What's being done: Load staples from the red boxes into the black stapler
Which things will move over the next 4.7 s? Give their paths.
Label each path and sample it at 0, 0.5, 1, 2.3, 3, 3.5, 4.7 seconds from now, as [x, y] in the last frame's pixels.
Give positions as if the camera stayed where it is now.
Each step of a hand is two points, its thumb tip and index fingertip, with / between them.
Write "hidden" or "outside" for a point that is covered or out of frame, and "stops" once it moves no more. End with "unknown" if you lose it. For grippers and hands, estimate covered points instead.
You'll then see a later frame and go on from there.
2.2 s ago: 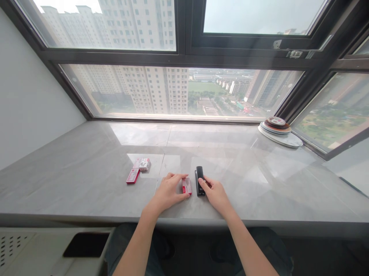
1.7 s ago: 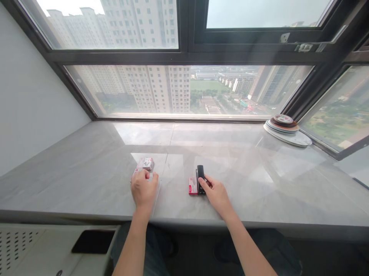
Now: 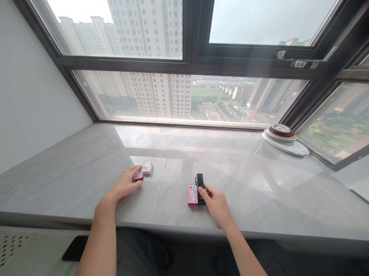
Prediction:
black stapler: [200, 189] [200, 189] [200, 189] [200, 189] [245, 183] [267, 184] [267, 184]
red staple box: [138, 174] [192, 194] [193, 192] [192, 194] [240, 188] [261, 187] [261, 187]
small white patterned box: [148, 169] [148, 169] [148, 169] [192, 179] [232, 172] [251, 174] [251, 174]
left hand: [141, 178]/[143, 167] [190, 203]/[195, 184] [197, 208]/[197, 181] [189, 175]/[190, 178] [236, 178]/[233, 172] unknown
right hand: [202, 188]/[200, 187] [201, 188]/[200, 188] [204, 190]/[201, 186] [194, 207]/[197, 186] [242, 198]/[242, 192] [269, 196]/[273, 180] [211, 197]/[209, 182]

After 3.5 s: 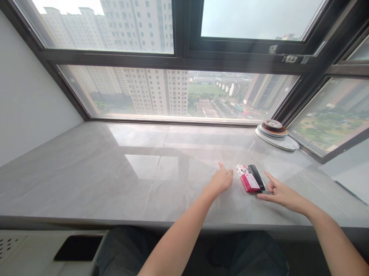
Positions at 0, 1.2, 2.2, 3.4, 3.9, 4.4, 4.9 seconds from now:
right hand: [258, 190]/[263, 174] [202, 193]/[200, 178] unknown

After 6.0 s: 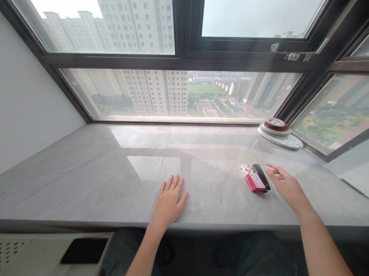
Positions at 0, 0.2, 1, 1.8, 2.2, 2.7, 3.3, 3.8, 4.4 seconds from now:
black stapler: [261, 177] [247, 178] [195, 180] [204, 182] [204, 181] [199, 183] [202, 182] [206, 183] [206, 183]
red staple box: hidden hidden [180, 188] [175, 185] [175, 186] [193, 195] [192, 196] [194, 197] [197, 197]
red staple box: [256, 181] [256, 181] [178, 181] [147, 183] stops
small white patterned box: [246, 169] [246, 169] [179, 170] stops
left hand: [186, 193]/[186, 179] [186, 193]/[186, 179] [184, 182]/[174, 170] [152, 180]/[151, 174] [178, 183]/[176, 177] [191, 200]/[191, 190] [188, 203]/[190, 188] [189, 203]/[190, 194] [188, 203]/[189, 195]

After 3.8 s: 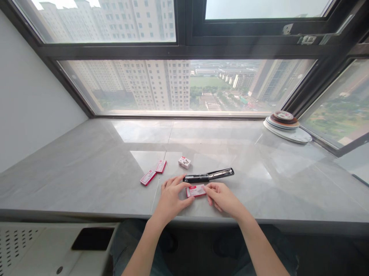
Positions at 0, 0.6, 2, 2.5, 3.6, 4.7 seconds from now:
black stapler: [208, 176] [208, 176] [208, 176] [208, 176] [199, 175] [199, 176]
red staple box: [197, 191] [199, 191] [197, 192] [202, 192] [199, 192] [158, 179]
left hand: [192, 197]/[192, 188] [190, 197]/[192, 189] [189, 196]/[191, 190] [186, 191]/[186, 190] [202, 196]/[195, 183] [163, 179]/[159, 163]
right hand: [205, 186]/[206, 195] [206, 179]/[204, 178] [200, 194]/[198, 196] [214, 191]/[214, 192] [202, 176]/[202, 172] [202, 178]/[203, 174]

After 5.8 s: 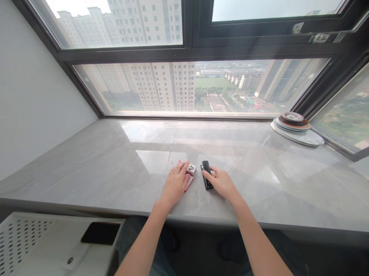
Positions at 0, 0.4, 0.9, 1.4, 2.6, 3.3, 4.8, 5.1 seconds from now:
black stapler: [207, 175] [203, 171] [194, 181] [158, 168] [157, 165] stops
red staple box: [189, 182] [192, 190] hidden hidden [148, 171] stops
red staple box: [172, 172] [174, 174] hidden hidden [145, 158] stops
small white patterned box: [191, 169] [189, 169] [185, 169] [153, 160] stops
left hand: [188, 176]/[190, 164] [190, 186]/[182, 171] [188, 178]/[190, 167] [154, 166]/[158, 159] [198, 188]/[199, 175] [199, 189]/[198, 174] stops
right hand: [205, 173]/[205, 172] [200, 169]/[199, 170] [194, 180]/[190, 176] [158, 168]/[156, 167] [214, 191]/[209, 177] [211, 188]/[210, 176] unknown

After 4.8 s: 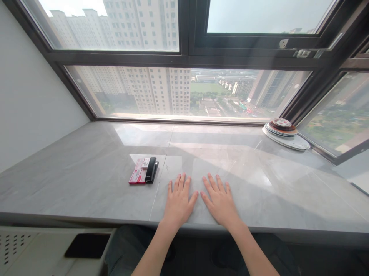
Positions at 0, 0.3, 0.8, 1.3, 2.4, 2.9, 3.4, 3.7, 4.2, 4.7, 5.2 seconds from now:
black stapler: [152, 170] [152, 170] [152, 170] [152, 170] [152, 170] [152, 170] [184, 170] [191, 167] [201, 170] stops
red staple box: [142, 176] [142, 176] [142, 176] [142, 176] [142, 176] [142, 176] [142, 176] [142, 176] [142, 176] [157, 187] [142, 179]
red staple box: [134, 177] [134, 177] [134, 177] [134, 177] [134, 177] [134, 177] [134, 177] [134, 177] [134, 177] [151, 182] [135, 177]

